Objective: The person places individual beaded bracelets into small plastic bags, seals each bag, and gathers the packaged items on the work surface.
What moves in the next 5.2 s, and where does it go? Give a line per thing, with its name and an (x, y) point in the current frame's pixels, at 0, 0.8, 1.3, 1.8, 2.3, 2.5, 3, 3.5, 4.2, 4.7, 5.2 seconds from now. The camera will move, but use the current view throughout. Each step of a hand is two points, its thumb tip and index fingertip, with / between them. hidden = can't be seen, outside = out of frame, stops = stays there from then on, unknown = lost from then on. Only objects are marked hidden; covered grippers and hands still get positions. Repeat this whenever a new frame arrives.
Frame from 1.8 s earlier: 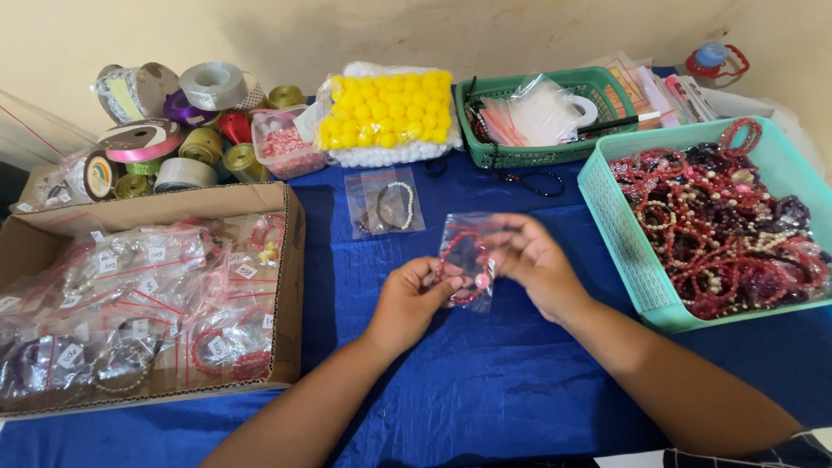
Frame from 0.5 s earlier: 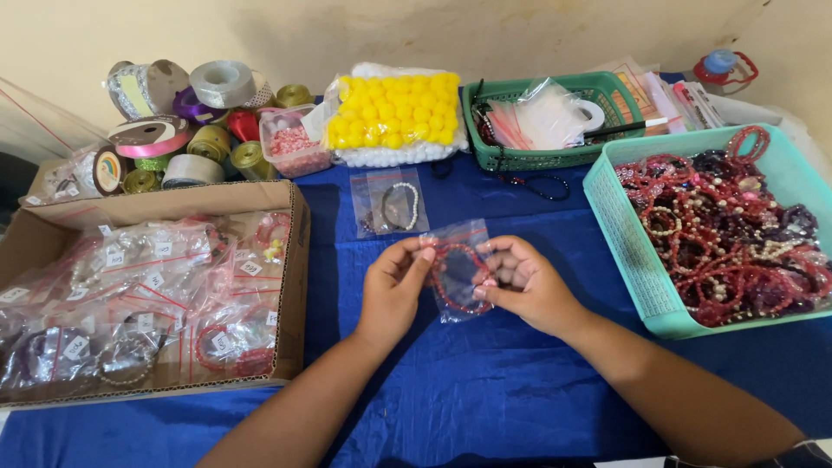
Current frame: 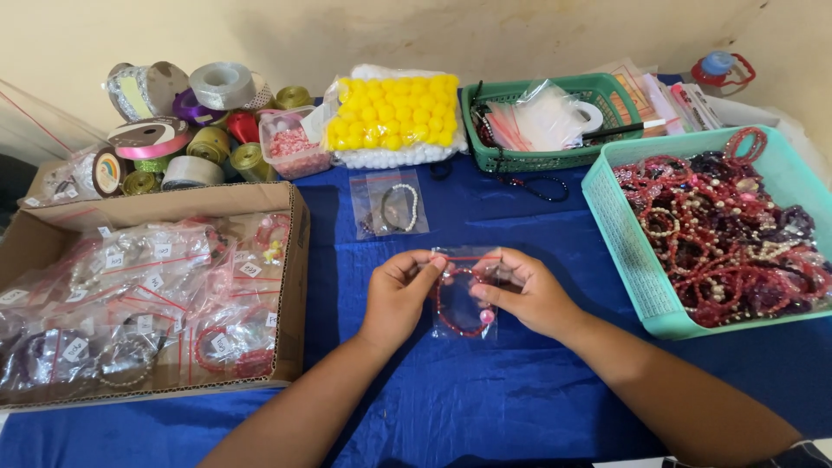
bagged red bracelet with large pink bead: (464, 295) (478, 316) (483, 317) (463, 296) (464, 313) (463, 319) (464, 321) (466, 317) (471, 294) (468, 279) (439, 249)
left hand: (438, 262)/(444, 261) (466, 281)/(467, 279) (468, 284)/(467, 281) (442, 261)/(446, 260) (465, 286)/(463, 274) (466, 287)/(469, 279) (468, 285)/(471, 283) (468, 282)/(470, 278) (447, 260)/(449, 259) (461, 280)/(455, 247) (438, 257)/(434, 234)
right hand: (479, 293)/(477, 275) (479, 281)/(478, 277) (481, 284)/(481, 283) (494, 268)/(495, 267) (486, 275)/(488, 274) (482, 282)/(483, 281) (482, 284)/(482, 280) (486, 278)/(490, 279) (499, 261)/(500, 259) (507, 252)/(502, 250) (477, 270)/(482, 259)

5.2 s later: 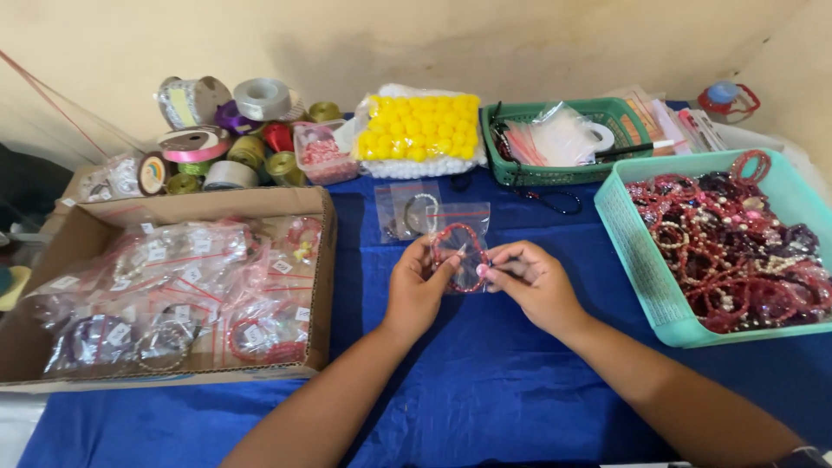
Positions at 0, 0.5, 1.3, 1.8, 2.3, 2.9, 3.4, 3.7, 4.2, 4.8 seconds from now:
bagged red bracelet with large pink bead: (460, 250) (411, 209) (389, 213) stops
small clear zip bag: hidden hidden hidden hidden hidden hidden (519, 149) (493, 231) (498, 251) (495, 254)
left hand: (456, 261)/(452, 239) (422, 246)/(377, 216) (471, 296)/(461, 246) (470, 315)/(462, 269) (474, 317)/(467, 267) (472, 314)/(466, 265) (472, 303)/(464, 262) (468, 278)/(468, 262) (478, 276)/(474, 267) (469, 274)/(466, 271)
right hand: (492, 274)/(497, 265) (440, 219)/(438, 209) (490, 177)/(495, 168) (540, 145)/(554, 142) (524, 147)/(535, 156) (547, 149)/(548, 157) (532, 162)/(531, 157) (490, 257)/(492, 251) (477, 275)/(483, 268) (481, 275)/(481, 267)

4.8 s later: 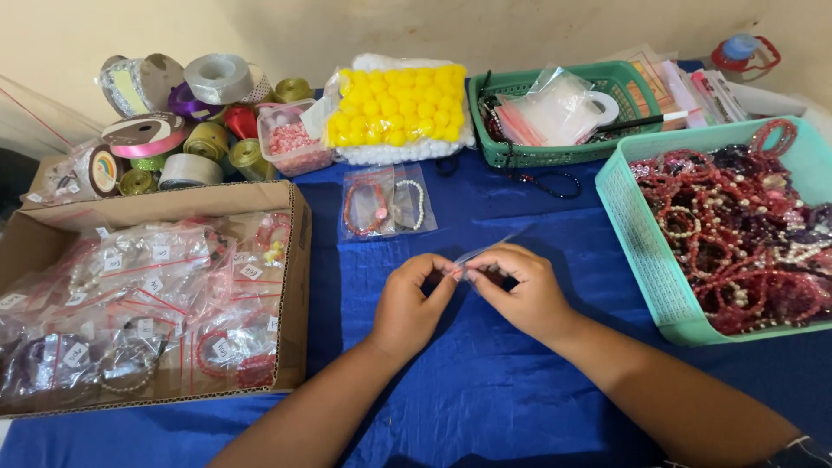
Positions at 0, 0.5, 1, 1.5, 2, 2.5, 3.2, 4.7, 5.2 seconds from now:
small clear zip bag: (486, 252) (467, 251) (479, 259) (472, 255) (466, 254) (461, 255) (455, 272) (450, 265) (448, 266)
red and pale pink beaded bracelet: hidden hidden hidden hidden hidden hidden hidden (690, 218) (688, 201)
left hand: (457, 275)/(454, 272) (448, 274)/(439, 273) (462, 275)/(451, 236) (440, 260)/(443, 254) (432, 253)/(438, 256) (432, 252)/(401, 217) (470, 284)/(462, 265) (460, 268)/(457, 256) (457, 269)/(454, 255)
right hand: (471, 276)/(470, 267) (484, 274)/(477, 269) (491, 263)/(484, 260) (523, 232)/(499, 232) (503, 241)/(496, 238) (507, 239)/(495, 221) (483, 280)/(479, 261) (698, 223)/(696, 218) (714, 178)/(708, 178)

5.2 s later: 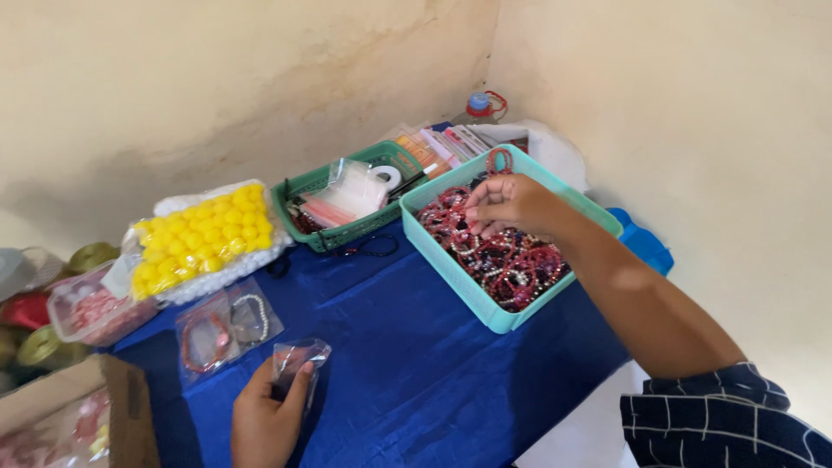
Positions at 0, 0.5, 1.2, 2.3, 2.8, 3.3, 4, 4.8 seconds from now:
small clear zip bag: (298, 368) (293, 375) (293, 376) (302, 376) (325, 365) (323, 351) (330, 375) (332, 388)
red and pale pink beaded bracelet: (465, 234) (343, 278) (307, 339) (301, 360) (334, 381) (328, 375) (343, 393) (343, 403)
left hand: (307, 366)/(302, 353) (302, 375)/(303, 362) (299, 381)/(292, 360) (312, 368)/(303, 348) (328, 379)/(321, 343) (299, 361)/(305, 353) (289, 356)/(297, 351) (307, 362)/(310, 364)
right hand: (472, 212)/(470, 212) (356, 266)/(353, 260) (319, 319)/(313, 320) (323, 344)/(312, 342) (333, 323)/(326, 303) (334, 320)/(329, 292) (329, 343)/(321, 321) (327, 357)/(319, 328)

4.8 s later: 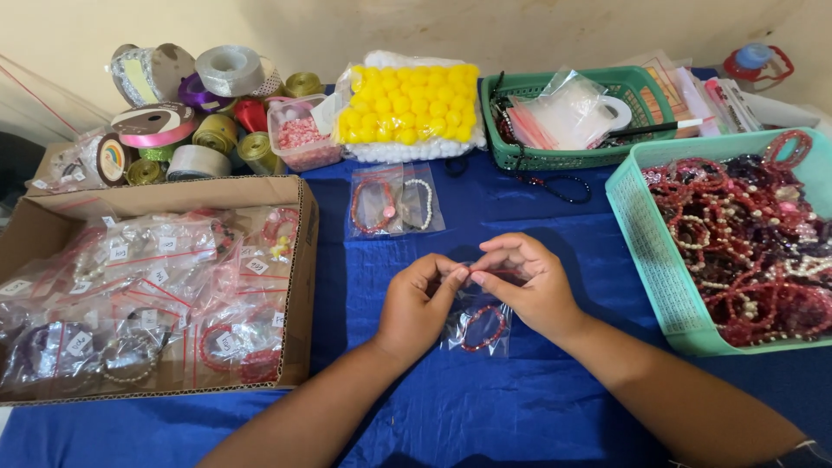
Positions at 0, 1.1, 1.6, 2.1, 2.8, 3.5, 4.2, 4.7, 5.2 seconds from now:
small clear zip bag: (477, 309) (470, 292) (468, 291) (475, 281) (421, 220) (429, 202) (408, 206) stops
red and pale pink beaded bracelet: (482, 328) (475, 312) (475, 310) (484, 302) (425, 238) (430, 204) (410, 211) stops
left hand: (464, 274)/(465, 278) (442, 259)/(447, 262) (436, 256)/(447, 262) (442, 255)/(453, 251) (428, 236)/(402, 203) (417, 213)/(412, 184) (458, 284)/(459, 262) (454, 305)/(455, 280) (454, 306)/(454, 279)
right hand: (481, 279)/(484, 249) (496, 256)/(511, 213) (500, 251)/(510, 215) (506, 242)/(514, 223) (517, 239)/(526, 219) (518, 238)/(525, 219) (503, 245)/(505, 233) (527, 126)/(525, 125) (524, 125)/(525, 131)

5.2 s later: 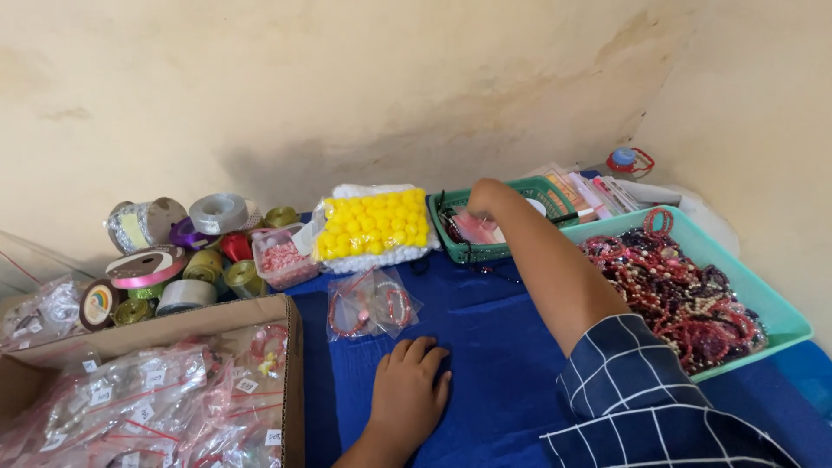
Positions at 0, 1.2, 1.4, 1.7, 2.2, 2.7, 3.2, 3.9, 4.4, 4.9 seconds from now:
small clear zip bag: hidden (457, 312) (462, 314) (452, 328) (451, 334) (456, 330) (443, 335) (447, 332) (464, 350) (464, 342)
left hand: (448, 377)/(444, 351) (455, 356)/(452, 348) (447, 351)/(447, 345) (450, 351)/(441, 355) (451, 356)/(439, 359) (442, 346)/(421, 312) (422, 329)/(420, 335) (421, 329)/(427, 334) (485, 381)/(454, 311) (475, 366)/(451, 316)
right hand: (475, 215)/(477, 220) (457, 355)/(461, 350) (458, 355)/(460, 348) (471, 343)/(472, 339) (474, 344)/(467, 347) (481, 326)/(470, 319) (481, 323)/(474, 321) (485, 313)/(475, 303) (471, 340)/(466, 326) (508, 329)/(507, 311)

